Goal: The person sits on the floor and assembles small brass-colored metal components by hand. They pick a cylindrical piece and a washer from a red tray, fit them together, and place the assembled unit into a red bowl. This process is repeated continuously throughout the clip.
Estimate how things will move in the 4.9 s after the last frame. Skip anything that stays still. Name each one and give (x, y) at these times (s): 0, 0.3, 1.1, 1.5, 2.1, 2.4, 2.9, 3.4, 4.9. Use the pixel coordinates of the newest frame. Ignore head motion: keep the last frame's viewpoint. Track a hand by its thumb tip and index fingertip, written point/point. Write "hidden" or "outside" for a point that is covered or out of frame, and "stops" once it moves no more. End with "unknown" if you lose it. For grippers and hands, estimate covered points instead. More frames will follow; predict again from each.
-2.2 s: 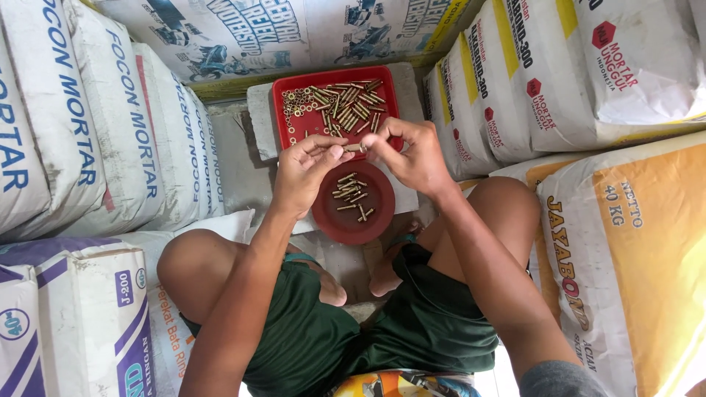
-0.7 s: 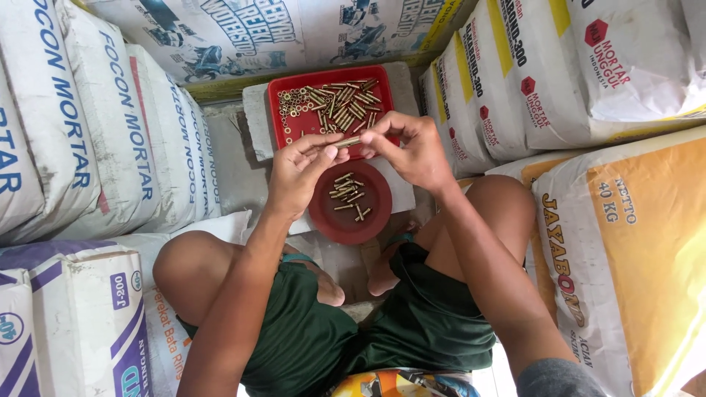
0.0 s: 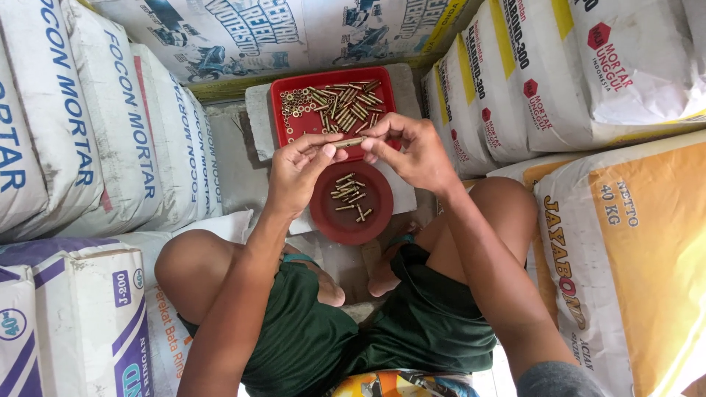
brass sleeve anchor with nut: (349, 142) (353, 146) (345, 142) (342, 146) (343, 185) (343, 198) (343, 219) stops
brass threaded bolt: hidden hidden hidden hidden hidden hidden hidden (330, 136) (318, 115)
brass cylindrical sleeve: hidden hidden hidden hidden hidden hidden hidden (358, 124) (319, 105)
left hand: (332, 147)/(339, 137) (339, 151)/(344, 140) (333, 153)/(335, 143) (333, 154)/(333, 144) (338, 195)/(341, 186) (337, 191)/(332, 184) (342, 139)/(341, 132) (335, 145)/(338, 138) (311, 108)/(321, 101)
right hand: (367, 144)/(368, 143) (375, 144)/(368, 136) (358, 130)/(356, 139) (357, 138)/(355, 142) (349, 176)/(349, 183) (353, 173)/(357, 174) (362, 124)/(355, 122) (357, 129)/(358, 124) (318, 124)/(322, 97)

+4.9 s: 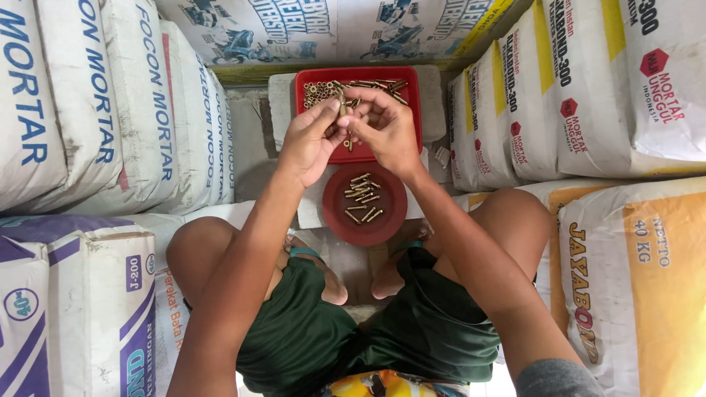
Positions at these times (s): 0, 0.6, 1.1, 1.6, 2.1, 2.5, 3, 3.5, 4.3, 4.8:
brass threaded bolt: (340, 111) (342, 111) (324, 97) (312, 122) (321, 111) (351, 113) (364, 125) (360, 123) (348, 134) (356, 122)
brass cylindrical sleeve: (342, 101) (343, 100) (325, 89) (312, 119) (323, 107) (356, 108) (367, 122) (362, 121) (348, 134) (356, 122)
small brass washer: hidden hidden hidden (329, 135) (337, 130) (399, 100) (382, 105) (373, 113) (354, 122) (363, 111)
left hand: (334, 104)/(344, 98) (339, 112)/(345, 114) (323, 105)/(325, 98) (309, 128)/(309, 125) (318, 118)/(320, 114) (339, 125)/(348, 115) (352, 131)/(360, 124) (351, 129)/(359, 120) (337, 123)/(350, 106) (352, 132)/(355, 87)
right hand: (340, 120)/(346, 94) (339, 126)/(346, 82) (348, 85)/(349, 66) (335, 138)/(331, 129) (338, 138)/(338, 131) (403, 110)/(417, 108) (378, 113)/(392, 112) (373, 125)/(381, 123) (358, 129)/(362, 115) (368, 120)/(370, 100)

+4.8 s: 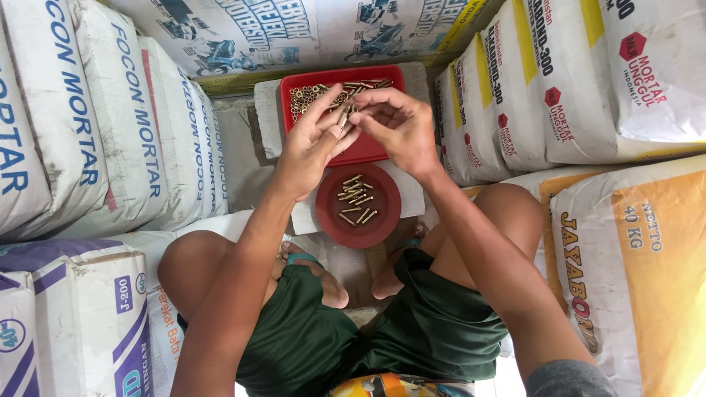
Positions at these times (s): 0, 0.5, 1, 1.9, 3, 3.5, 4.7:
brass threaded bolt: (342, 119) (343, 128) (343, 130) (332, 138) (348, 117) (304, 78) (276, 53)
brass cylindrical sleeve: (342, 119) (343, 128) (343, 130) (332, 138) (348, 117) (304, 78) (276, 53)
small brass washer: (349, 108) (349, 120) (351, 123) hidden (357, 113) (310, 73) (287, 43)
small brass nut: hidden hidden hidden hidden hidden (332, 151) (311, 143)
left hand: (339, 129)/(339, 84) (337, 139)/(327, 79) (333, 140)/(319, 74) (310, 129)/(308, 79) (336, 123)/(343, 110) (292, 95)/(303, 78) (260, 65)/(273, 51)
right hand: (354, 116)/(355, 96) (354, 129)/(353, 112) (357, 129)/(350, 114) (345, 145)/(337, 124) (351, 121)/(355, 108) (381, 64)/(366, 48) (305, 133)/(307, 130)

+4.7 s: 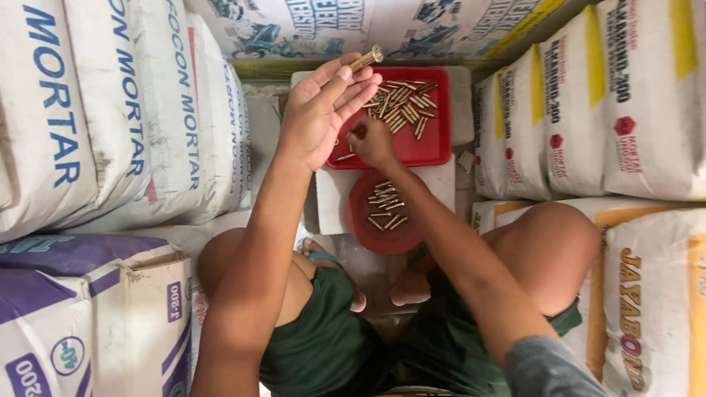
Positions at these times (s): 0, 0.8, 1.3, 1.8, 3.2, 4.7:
brass threaded bolt: (363, 62) (434, 153) (437, 156) (441, 150) (454, 159) (455, 160)
brass cylindrical sleeve: (363, 62) (434, 153) (437, 156) (441, 150) (452, 160) (454, 160)
small brass washer: (377, 53) (448, 153) (453, 155) hidden (467, 159) (469, 161)
small brass nut: (352, 147) (452, 151) (454, 152) (456, 143) (465, 154) (467, 157)
left hand: (345, 73)/(358, 58) (420, 157)/(428, 145) (424, 159)/(429, 143) (436, 166)/(438, 137) (440, 166)/(450, 152) (437, 166)/(449, 154)
right hand: (350, 137)/(352, 134) (459, 165)/(465, 149) (456, 160)/(466, 153) (463, 148)/(468, 145) (505, 149)/(490, 169) (473, 167)/(476, 155)

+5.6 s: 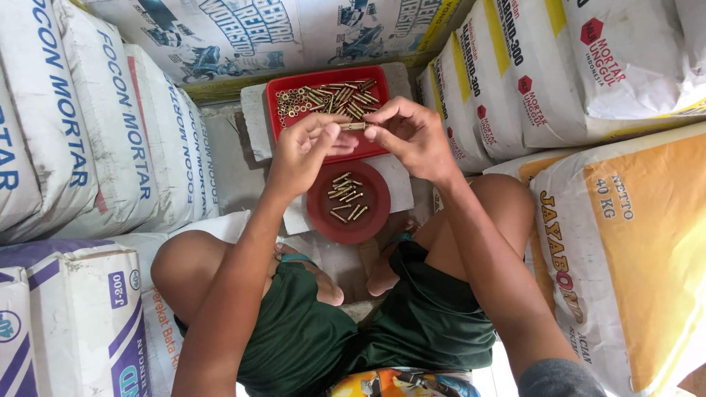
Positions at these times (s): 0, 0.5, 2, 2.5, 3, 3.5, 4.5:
brass threaded bolt: (352, 127) (348, 134) (348, 128) (340, 128) (347, 124) (349, 121) (334, 193)
brass cylindrical sleeve: (352, 127) (348, 134) (348, 128) (340, 128) (347, 124) (349, 121) (334, 193)
small brass washer: (365, 126) (361, 134) (360, 127) (353, 123) (357, 121) (357, 114) hidden
small brass nut: (368, 126) (365, 134) (363, 126) (357, 121) (360, 120) (360, 111) hidden
left hand: (334, 127)/(348, 122) (329, 121)/(330, 154) (342, 130)/(349, 146) (337, 135)/(345, 136) (333, 127)/(345, 129) (336, 132)/(343, 126) (333, 193)/(328, 195)
right hand: (371, 134)/(372, 123) (367, 142)/(368, 131) (363, 130)/(362, 125) (361, 126)/(355, 115) (362, 125)/(357, 117) (363, 112)/(358, 109) (350, 163)/(349, 166)

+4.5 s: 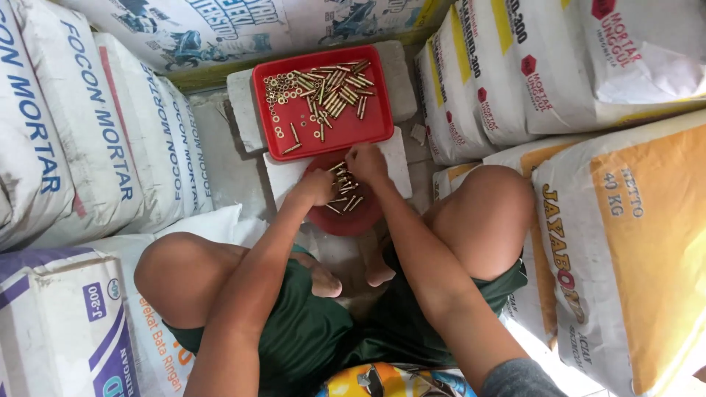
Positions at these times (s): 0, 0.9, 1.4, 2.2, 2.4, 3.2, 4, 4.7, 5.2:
brass cylindrical sleeve: hidden hidden (360, 91) (360, 97) (333, 91) (324, 118) (309, 112) (301, 119) (297, 117)
brass threaded bolt: hidden hidden hidden (324, 126) (317, 114) (311, 121) (306, 120) (298, 126) (294, 121)
left hand: (333, 188)/(328, 190) (339, 132)/(338, 120) (341, 134)/(343, 122) (326, 135)/(328, 125) (319, 122)/(319, 103) (300, 128)/(317, 117) (298, 114)/(318, 123) (269, 105)/(307, 98) (274, 111)/(287, 91)
right hand: (350, 156)/(350, 160) (354, 102)/(361, 90) (363, 104)/(365, 88) (359, 104)/(361, 98) (343, 105)/(337, 97) (331, 121)/(334, 99) (314, 118)/(309, 96) (296, 127)/(298, 103) (299, 126)/(294, 114)

